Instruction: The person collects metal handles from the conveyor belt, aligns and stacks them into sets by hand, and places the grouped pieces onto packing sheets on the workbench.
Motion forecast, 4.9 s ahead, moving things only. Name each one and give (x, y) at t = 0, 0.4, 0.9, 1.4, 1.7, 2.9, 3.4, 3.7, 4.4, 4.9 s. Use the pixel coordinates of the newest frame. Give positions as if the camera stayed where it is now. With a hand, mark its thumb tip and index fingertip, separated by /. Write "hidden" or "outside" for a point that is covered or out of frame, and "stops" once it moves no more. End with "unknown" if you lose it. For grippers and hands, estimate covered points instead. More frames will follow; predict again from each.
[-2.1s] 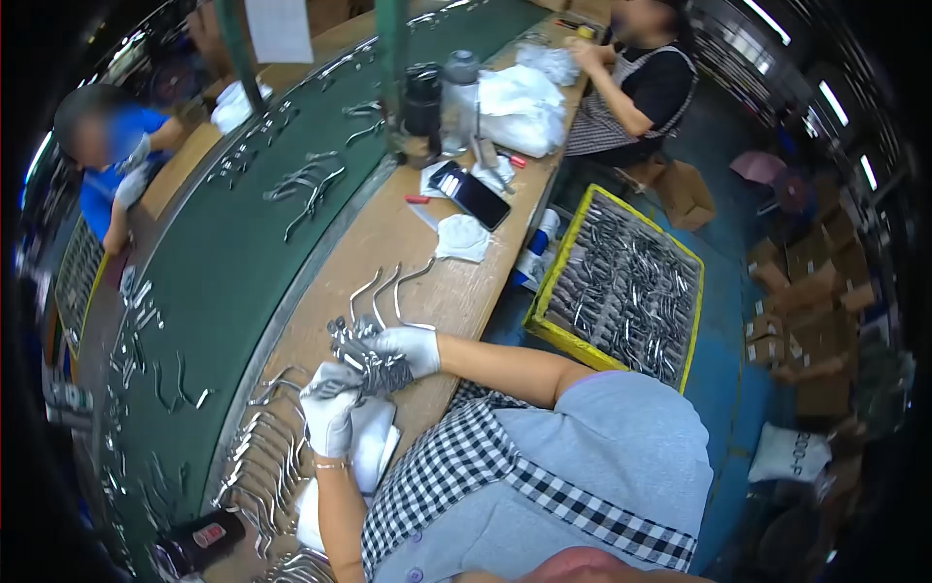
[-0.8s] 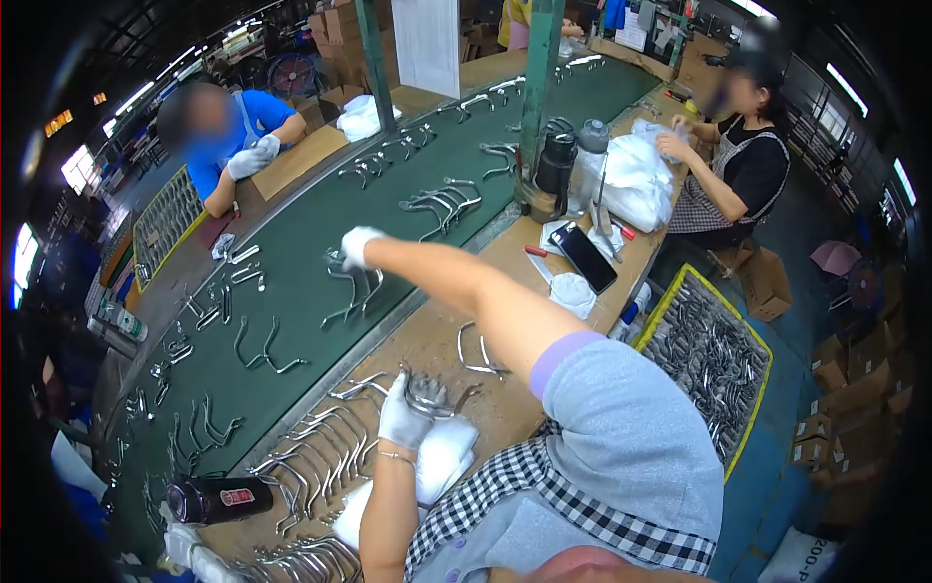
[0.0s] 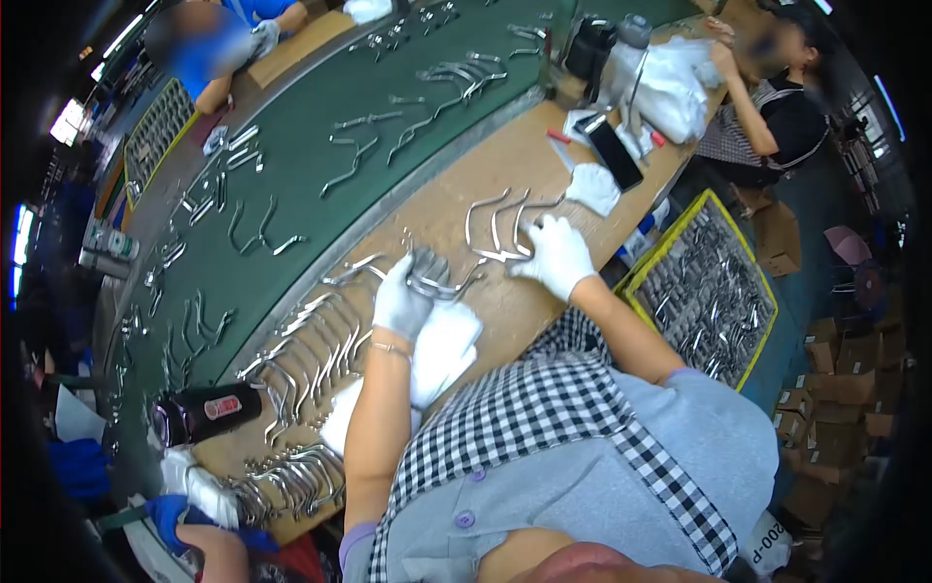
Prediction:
small bunch of chrome handles: (441, 280) (445, 289) (440, 288) (441, 288) (438, 285) (721, 268) hidden hidden hidden hidden
three curved chrome handles: (504, 227) (492, 233) (459, 235) (432, 306) (434, 305) (749, 276) hidden hidden hidden hidden
left hand: (408, 256)/(425, 254) (420, 258)/(433, 251) (423, 257)/(434, 255) (425, 254)/(437, 250) (423, 252)/(435, 248) (399, 251)/(411, 241) (304, 325)/(312, 313) (446, 240)/(452, 228) (819, 355)/(817, 334) (748, 392)/(730, 356)
right hand: (518, 270)/(534, 234) (518, 268)/(519, 242) (492, 258)/(489, 241) (482, 311)/(481, 291) (475, 306)/(475, 288) (712, 273)/(717, 272) (711, 232)/(711, 231) (697, 190)/(701, 175) (550, 250)/(545, 232) (545, 239)/(534, 221)

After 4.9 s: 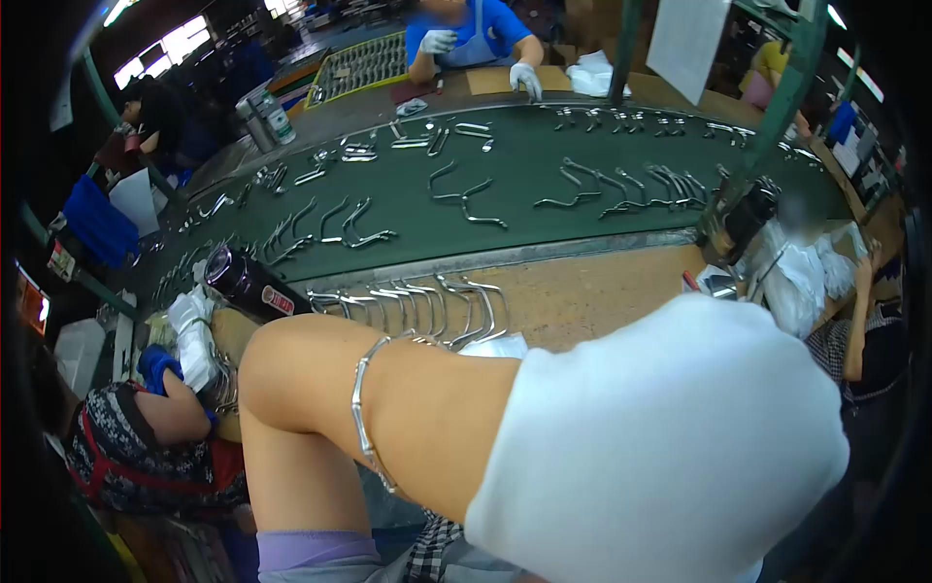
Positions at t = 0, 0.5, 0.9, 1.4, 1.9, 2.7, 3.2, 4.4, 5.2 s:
pair of curved chrome handles: (463, 195) (463, 195) (454, 186) (493, 199) (481, 194) (445, 224) (580, 292) (588, 345) (589, 344)
set of curved chrome handles: (351, 224) (351, 224) (351, 224) (353, 224) (364, 230) (383, 243) (547, 297) (570, 346) (565, 348)
left hand: (754, 513)/(752, 479) (630, 378)/(628, 366) (351, 213)/(336, 209) (337, 225)/(314, 223) (353, 234)/(335, 234) (378, 220)/(380, 219) (531, 280)/(546, 275) (564, 318)/(589, 323) (549, 301)/(592, 321)
right hand: (633, 359)/(634, 339) (524, 235)/(517, 210) (468, 199)/(472, 183) (514, 207)/(515, 203) (471, 209)/(473, 211) (445, 244)/(443, 250) (584, 326)/(575, 309) (600, 378)/(600, 362) (574, 357)/(582, 323)

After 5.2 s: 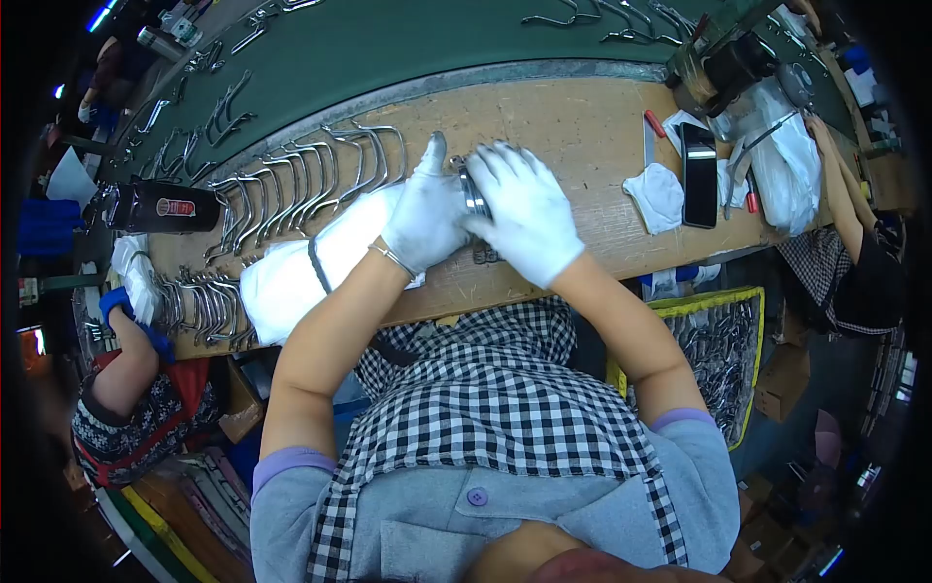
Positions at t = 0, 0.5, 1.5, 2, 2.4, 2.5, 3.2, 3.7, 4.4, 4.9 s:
set of curved chrome handles: (475, 195) (485, 192) (487, 190) (444, 145) (452, 134) (453, 146) (423, 93) (513, 20) (535, 10) (535, 10)
single curved chrome handle: hidden hidden (563, 164) (577, 167) (579, 186) stops
single curved chrome handle: hidden hidden (521, 180) (543, 198) (540, 190) stops
stack of curved chrome handles: hidden hidden hidden (235, 102) (235, 102) (235, 102) (235, 102) (235, 102) (255, 79) (297, 56)
left hand: (439, 136)/(507, 159) (430, 134)/(501, 144) (429, 128)/(510, 157) (444, 165)/(474, 139) (461, 193)/(480, 160) (451, 204)/(466, 177) (328, 161)/(336, 133) (214, 138)/(201, 145) (260, 99)/(249, 107) (226, 118)/(225, 123)
right hand: (473, 207)/(482, 162) (499, 92)/(509, 98) (536, 238)/(536, 222) (558, 213)/(568, 183) (467, 174)/(425, 185) (457, 169)/(426, 169) (389, 67)/(389, 62) outside (274, 110)/(297, 81) (337, 71)/(342, 63)

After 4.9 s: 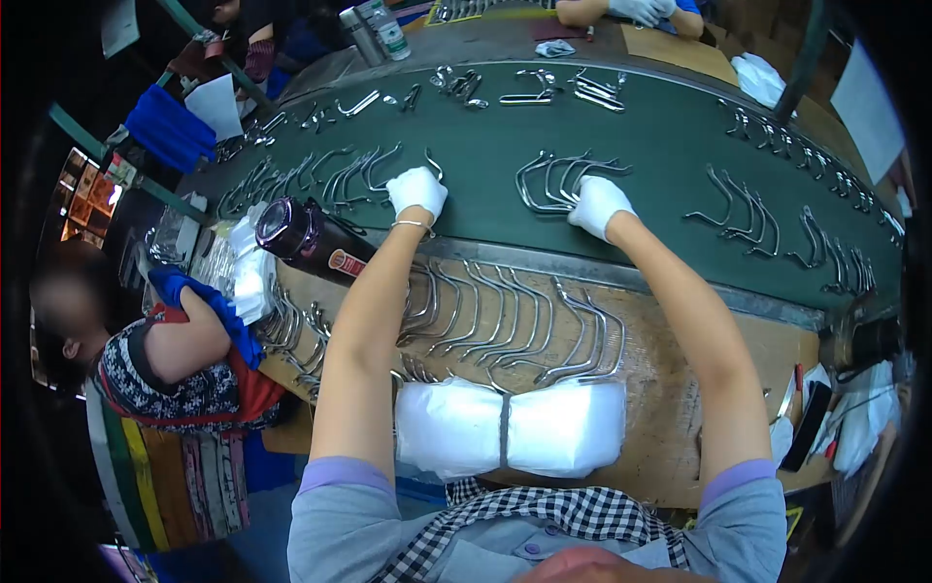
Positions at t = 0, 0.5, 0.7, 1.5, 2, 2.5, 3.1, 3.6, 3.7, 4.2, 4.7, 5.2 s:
stack of curved chrome handles: (559, 182) (561, 192) (577, 197) (717, 355) (690, 454) (677, 502) (689, 497) (682, 467) (680, 463) (677, 460) (660, 458) (659, 460)
single curved chrome handle: hidden hidden hidden hidden hidden hidden hidden hidden hidden (695, 460) (699, 445) (695, 438)
left hand: (434, 182)/(430, 185) (513, 184)/(505, 194) (533, 185)/(509, 178) (690, 300)/(690, 307) (681, 385)/(677, 386) (679, 454)/(685, 447) (685, 441)/(697, 442) (662, 415)/(681, 418) (659, 409)/(679, 416) (661, 390)/(684, 405) (643, 378)/(675, 404) (643, 383)/(681, 402)
right hand: (581, 213)/(585, 203) (548, 212)/(545, 221) (561, 219)/(555, 225) (686, 367)/(683, 341) (671, 465)/(673, 444) (666, 489)/(672, 472) (667, 489)/(676, 469) (656, 475)/(661, 455) (655, 476)/(661, 453) (649, 478)/(652, 451) (686, 462)/(694, 447) (634, 470)/(639, 452)

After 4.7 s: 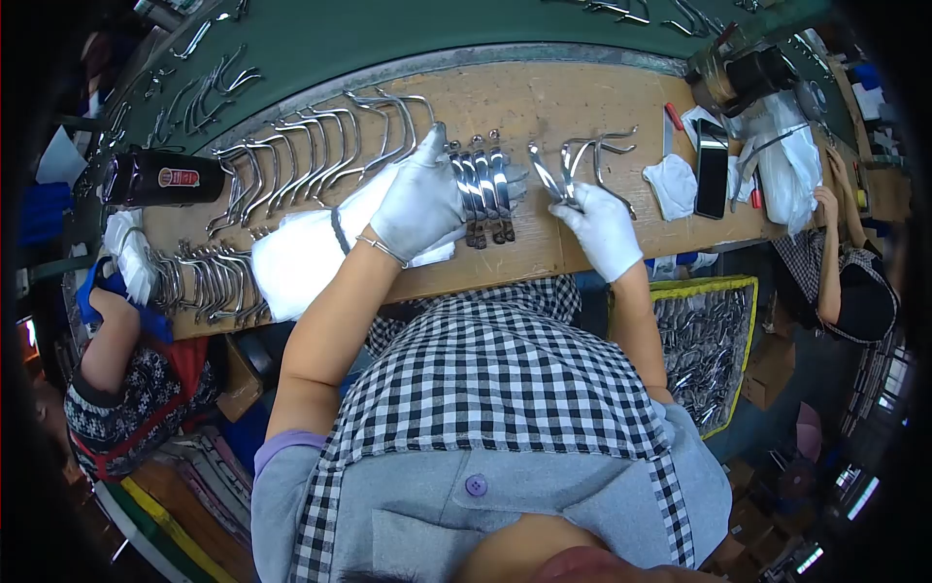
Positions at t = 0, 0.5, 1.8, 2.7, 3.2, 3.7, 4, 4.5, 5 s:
stack of curved chrome handles: (481, 185) (490, 181) (410, 156) (386, 112) (389, 118) (359, 110) (381, 114) (407, 161) (404, 169)
single curved chrome handle: (548, 176) (506, 166) stops
left hand: (437, 124)/(502, 147) (431, 123)/(495, 134) (348, 143)/(375, 135) (372, 176)/(377, 141) (379, 191)/(382, 164) (346, 172)/(349, 149) (369, 182)/(371, 160) (362, 215)/(387, 195) (382, 278)/(401, 243)
right hand: (556, 211)/(561, 195) (490, 231)/(489, 213) (371, 200)/(384, 201) (346, 164)/(350, 133) (323, 100)/(324, 123) (394, 92)/(394, 134) (376, 145)/(347, 152) (377, 164)/(370, 175) (352, 180)/(342, 173)

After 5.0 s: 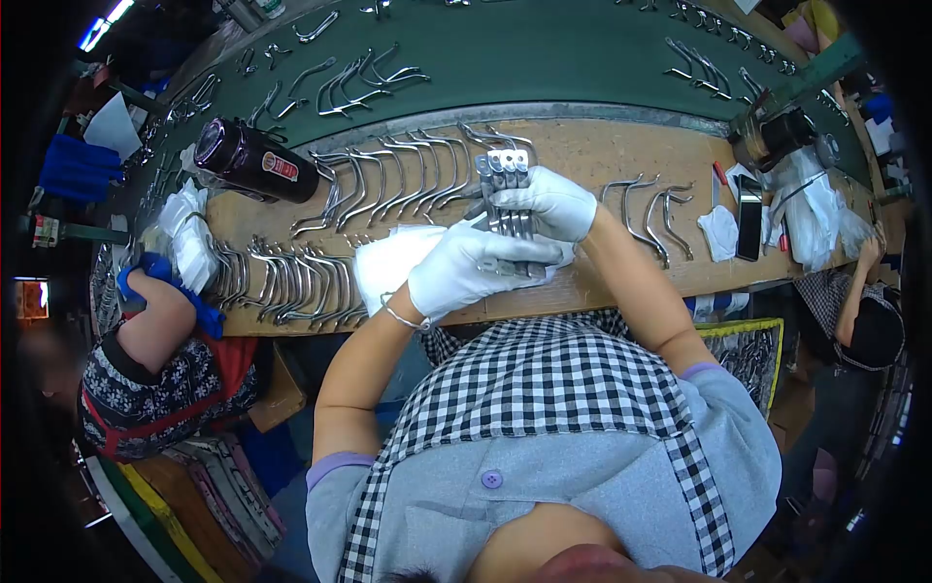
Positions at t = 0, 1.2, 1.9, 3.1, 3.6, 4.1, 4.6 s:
stack of curved chrome handles: (507, 201) (627, 60) stops
bundle of curved chrome handles: (366, 83) (374, 74) (414, 52) (503, 83) (587, 169) (599, 171) (585, 175)
left hand: (535, 280)/(560, 252) (354, 98)/(329, 98) (327, 83)/(323, 77) (471, 51)/(493, 59) (584, 148)/(593, 155) (572, 133)/(601, 156) (558, 127)/(592, 160)
right hand: (497, 199)/(482, 192) (474, 63)/(487, 37) (432, 83)/(439, 70) (520, 105)/(507, 89) (583, 198)/(583, 195) (599, 211)/(598, 199) (587, 220)/(584, 203)

